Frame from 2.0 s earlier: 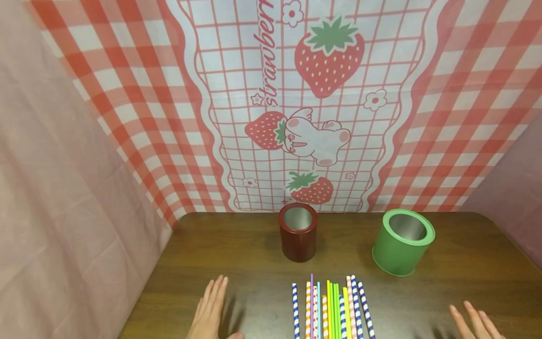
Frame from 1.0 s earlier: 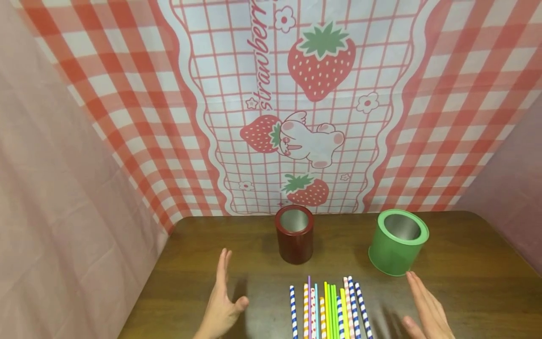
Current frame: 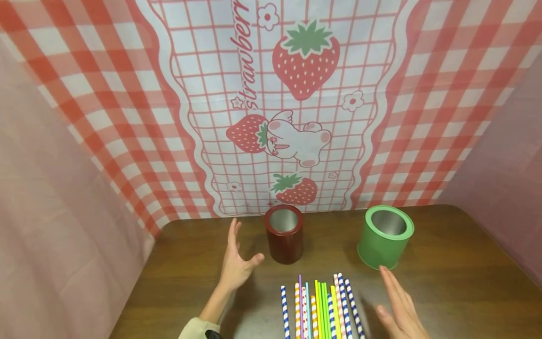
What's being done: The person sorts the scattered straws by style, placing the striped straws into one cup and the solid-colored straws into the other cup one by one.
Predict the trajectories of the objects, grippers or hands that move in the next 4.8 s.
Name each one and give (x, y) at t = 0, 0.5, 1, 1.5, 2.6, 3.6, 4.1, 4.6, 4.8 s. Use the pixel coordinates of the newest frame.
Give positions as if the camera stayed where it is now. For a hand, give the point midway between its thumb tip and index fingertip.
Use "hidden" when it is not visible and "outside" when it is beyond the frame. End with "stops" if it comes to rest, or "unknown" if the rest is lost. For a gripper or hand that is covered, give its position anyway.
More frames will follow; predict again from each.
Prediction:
blue and white striped straw: (355, 311) (355, 311) (355, 311) (355, 311) (354, 312) (357, 309) (356, 285) (344, 252) (340, 243)
left hand: (254, 234) (268, 222) (275, 218) (282, 215) (288, 216) stops
right hand: (384, 283) (381, 283) (382, 280) (374, 284) (354, 297) (354, 291) (352, 255) (344, 223) (340, 215)

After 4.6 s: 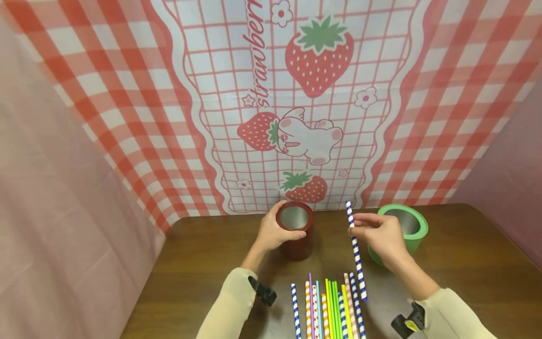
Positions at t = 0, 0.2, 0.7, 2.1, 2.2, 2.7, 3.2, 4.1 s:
blue and white striped straw: (357, 250) (352, 242) (339, 226) (319, 195) (318, 193) (313, 188) (305, 190) (295, 203)
right hand: (356, 221) (352, 213) (339, 200) (323, 180) (323, 179) (317, 175) (309, 176) (298, 187)

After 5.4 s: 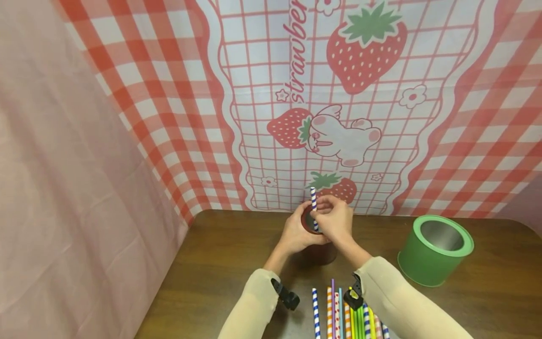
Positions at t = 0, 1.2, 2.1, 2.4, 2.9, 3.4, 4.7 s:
right hand: (319, 207) (320, 206) (342, 205) (351, 212) (373, 235) (388, 258) (390, 301)

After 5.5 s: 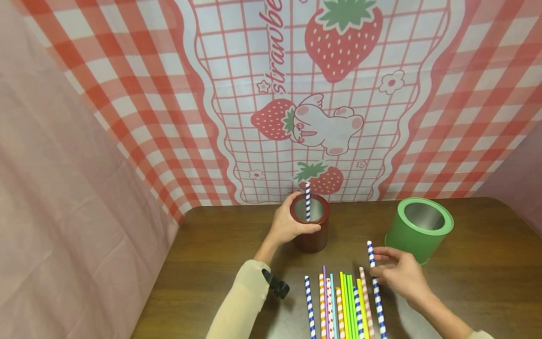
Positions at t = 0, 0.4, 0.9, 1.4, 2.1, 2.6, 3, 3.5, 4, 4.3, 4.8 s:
blue and white striped straw: (377, 292) (362, 270) (352, 253) (339, 225) (326, 184) (322, 183) (324, 194) (322, 202) (321, 207) (319, 209) (305, 213)
right hand: (376, 260) (363, 235) (354, 220) (343, 197) (336, 162) (333, 163) (332, 175) (330, 183) (327, 190) (327, 190) (332, 192)

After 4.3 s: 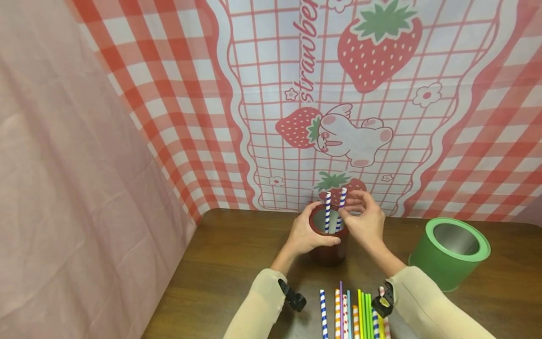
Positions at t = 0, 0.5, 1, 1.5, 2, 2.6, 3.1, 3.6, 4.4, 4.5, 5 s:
blue and white striped straw: (340, 220) (324, 224) stops
pink and white striped straw: (387, 323) (387, 323) (387, 323) (387, 323) (387, 323) (392, 325) (395, 327) (398, 324) (391, 308) (388, 301) (376, 271)
right hand: (349, 201) (355, 203) (370, 218) (383, 252) (387, 282) (390, 299) (388, 300) (390, 298) (387, 266) (385, 260) (380, 233)

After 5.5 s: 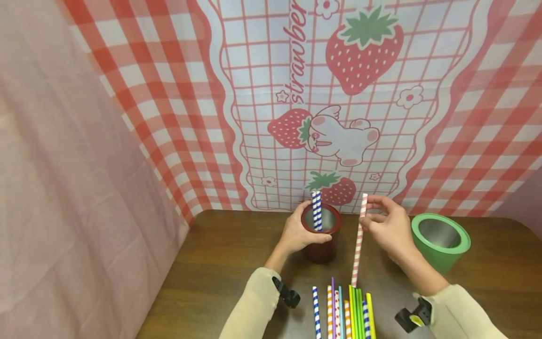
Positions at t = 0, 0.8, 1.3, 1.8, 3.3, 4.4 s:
pink and white striped straw: (359, 240) (352, 200) (349, 192) (342, 202) (332, 221) (326, 222)
right hand: (367, 208) (368, 175) (367, 171) (358, 180) (344, 206) (357, 230)

